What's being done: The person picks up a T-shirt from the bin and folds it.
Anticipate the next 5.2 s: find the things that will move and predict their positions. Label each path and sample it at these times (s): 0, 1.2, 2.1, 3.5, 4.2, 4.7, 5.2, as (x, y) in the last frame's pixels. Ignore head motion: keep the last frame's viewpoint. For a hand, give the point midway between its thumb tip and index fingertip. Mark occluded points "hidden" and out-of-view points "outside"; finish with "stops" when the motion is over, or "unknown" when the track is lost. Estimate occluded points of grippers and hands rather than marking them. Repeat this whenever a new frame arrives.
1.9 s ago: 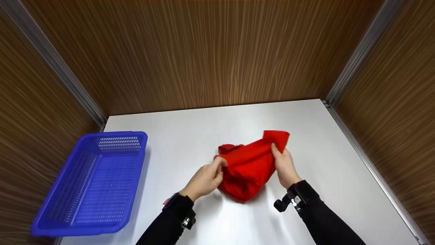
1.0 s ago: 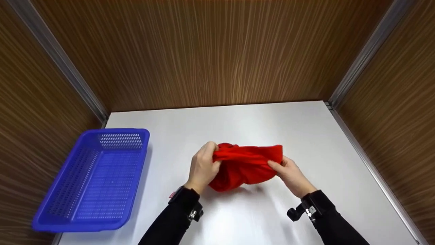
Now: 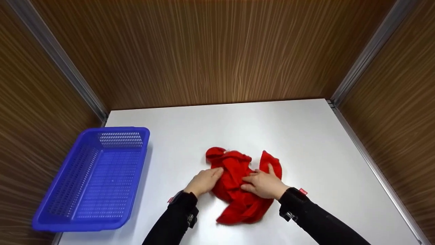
red T-shirt: (238, 184) (242, 165) (243, 172) (242, 173) (242, 177) (250, 166) (244, 169)
left hand: (224, 168) (213, 139) (234, 150) (227, 149) (217, 150) (220, 134) (198, 124)
right hand: (246, 180) (279, 132) (260, 151) (236, 183) (257, 148) (275, 126) (277, 137)

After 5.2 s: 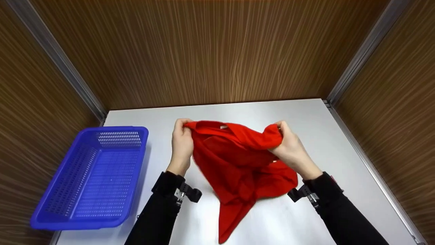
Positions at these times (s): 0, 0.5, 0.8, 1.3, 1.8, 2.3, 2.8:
red T-shirt: (241, 167) (241, 166) (244, 166) (243, 171) (246, 171) (239, 169) (235, 176)
left hand: (196, 123) (209, 124) (218, 134) (196, 140) (204, 145) (201, 132) (194, 141)

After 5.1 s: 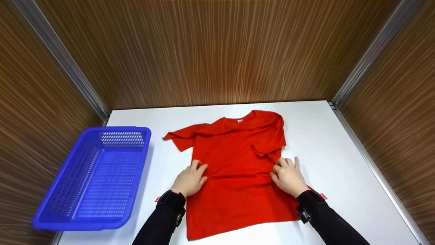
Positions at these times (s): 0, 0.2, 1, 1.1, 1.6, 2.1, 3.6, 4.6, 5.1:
red T-shirt: (240, 171) (240, 171) (241, 172) (241, 172) (244, 172) (243, 177) (241, 191) stops
left hand: (211, 171) (210, 173) (190, 157) (191, 156) (184, 159) (185, 155) (200, 158) (197, 164) (196, 152)
right hand: (276, 170) (266, 164) (291, 148) (297, 147) (310, 157) (313, 148) (281, 148) (284, 141) (292, 146)

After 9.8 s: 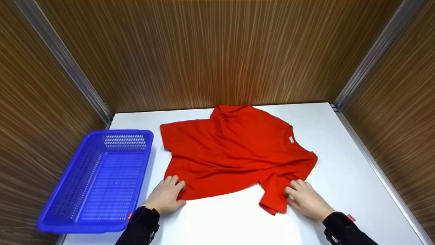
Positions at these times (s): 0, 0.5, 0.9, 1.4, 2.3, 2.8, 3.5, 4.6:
red T-shirt: (238, 154) (239, 155) (240, 155) (240, 155) (256, 164) (244, 166) stops
left hand: (187, 194) (177, 186) (177, 186) (174, 183) (180, 186) (176, 196) (175, 185) (200, 186)
right hand: (289, 197) (315, 191) (310, 205) (326, 183) (370, 168) (351, 147) (321, 130) (305, 176)

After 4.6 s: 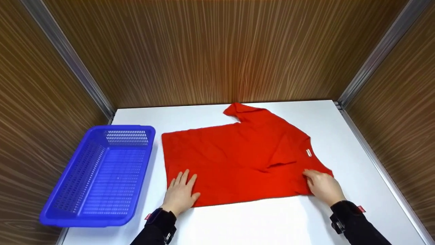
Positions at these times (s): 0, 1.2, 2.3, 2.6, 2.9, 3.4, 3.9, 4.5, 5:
red T-shirt: (245, 162) (249, 173) (247, 177) (248, 179) (248, 180) (248, 182) (248, 183) stops
left hand: (201, 182) (197, 182) (186, 161) (185, 165) stops
right hand: (308, 174) (287, 170) (285, 152) (284, 155) (279, 154) (274, 150) (281, 147) (280, 148) (286, 149)

